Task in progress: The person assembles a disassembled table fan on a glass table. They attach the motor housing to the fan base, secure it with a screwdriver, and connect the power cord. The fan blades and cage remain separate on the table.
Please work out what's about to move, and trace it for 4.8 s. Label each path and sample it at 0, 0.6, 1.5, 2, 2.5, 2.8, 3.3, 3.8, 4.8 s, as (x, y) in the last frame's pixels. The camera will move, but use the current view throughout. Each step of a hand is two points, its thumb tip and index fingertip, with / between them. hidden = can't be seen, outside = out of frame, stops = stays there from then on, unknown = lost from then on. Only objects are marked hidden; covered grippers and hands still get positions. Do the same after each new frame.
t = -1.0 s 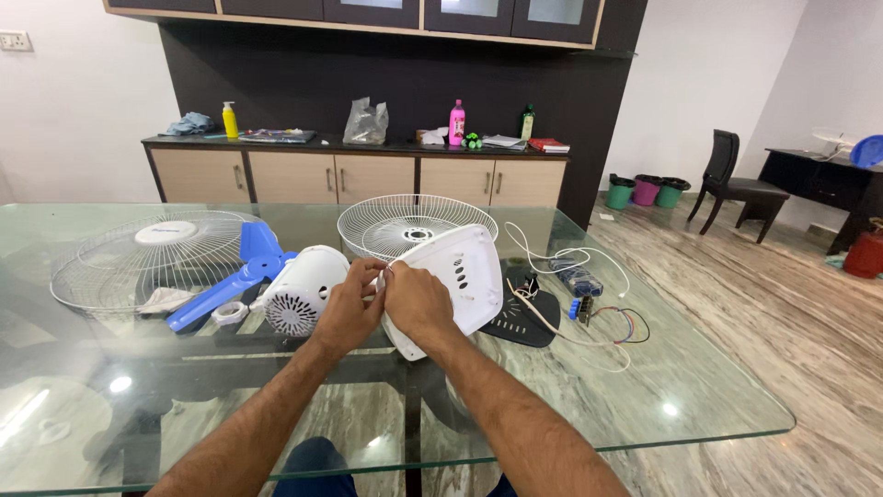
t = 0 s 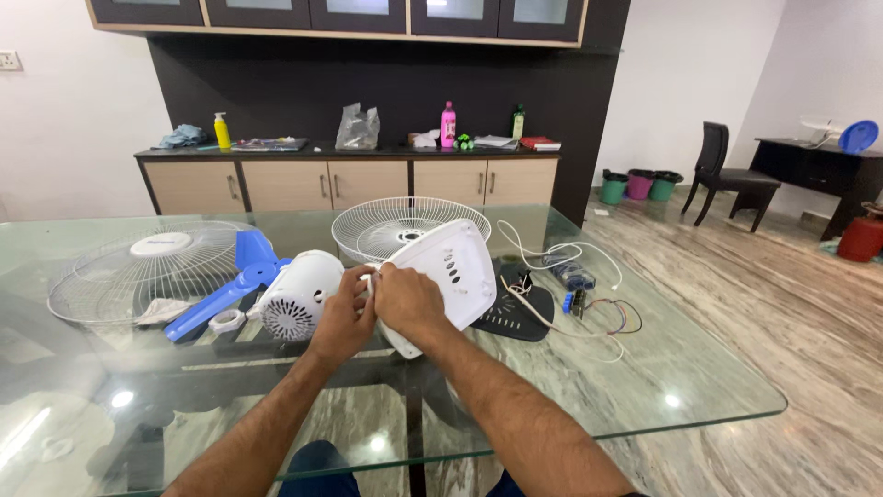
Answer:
white plastic fan base: (441, 283) (440, 283) (442, 282) (437, 283) (412, 291) (411, 290) (414, 287) (412, 298) (410, 298)
green-handled screwdriver: hidden hidden hidden hidden hidden (552, 307) (512, 290) (445, 360) (501, 310)
left hand: (375, 300)/(370, 270) (375, 300)/(371, 271) (378, 300)/(373, 270) (374, 299)/(369, 271) (350, 294)/(344, 268) (352, 305)/(339, 272) (361, 319)/(346, 287) (357, 319)/(343, 288) (354, 320)/(340, 291)
right hand: (376, 282)/(387, 287) (378, 278)/(387, 286) (381, 280)/(391, 283) (383, 285)/(394, 289) (509, 327)/(522, 329) (543, 289)/(534, 298) (504, 296)/(502, 290) (439, 366)/(446, 353) (503, 318)/(508, 310)

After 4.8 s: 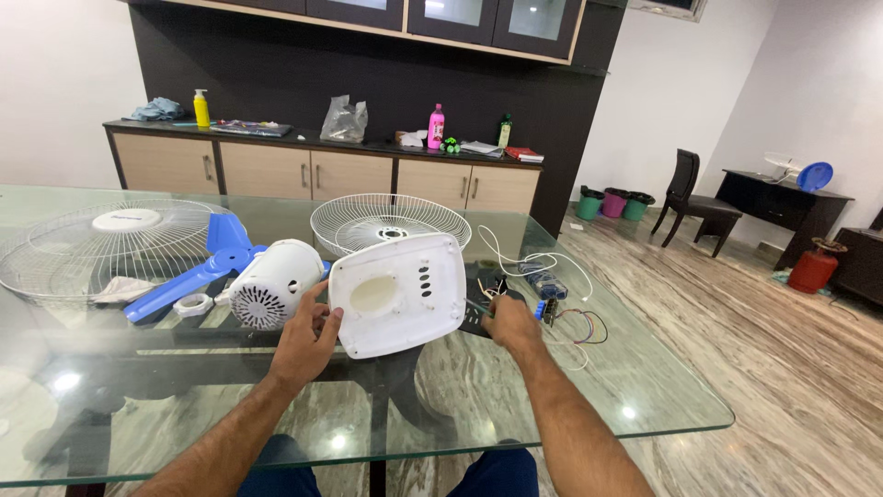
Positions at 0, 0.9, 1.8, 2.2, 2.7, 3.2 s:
white fan motor housing: (275, 283) (275, 283) (294, 272) (284, 290) (286, 288) (278, 301)
green-handled screwdriver: (486, 312) (528, 287) (471, 317) stops
left hand: (339, 312)/(327, 282) (339, 312)/(327, 281) (321, 286)/(267, 257) (287, 303)/(254, 267) (290, 304)/(256, 270) (192, 345)/(191, 334)
right hand: (487, 320)/(492, 312) (517, 286)/(519, 292) (466, 317)/(474, 320) stops

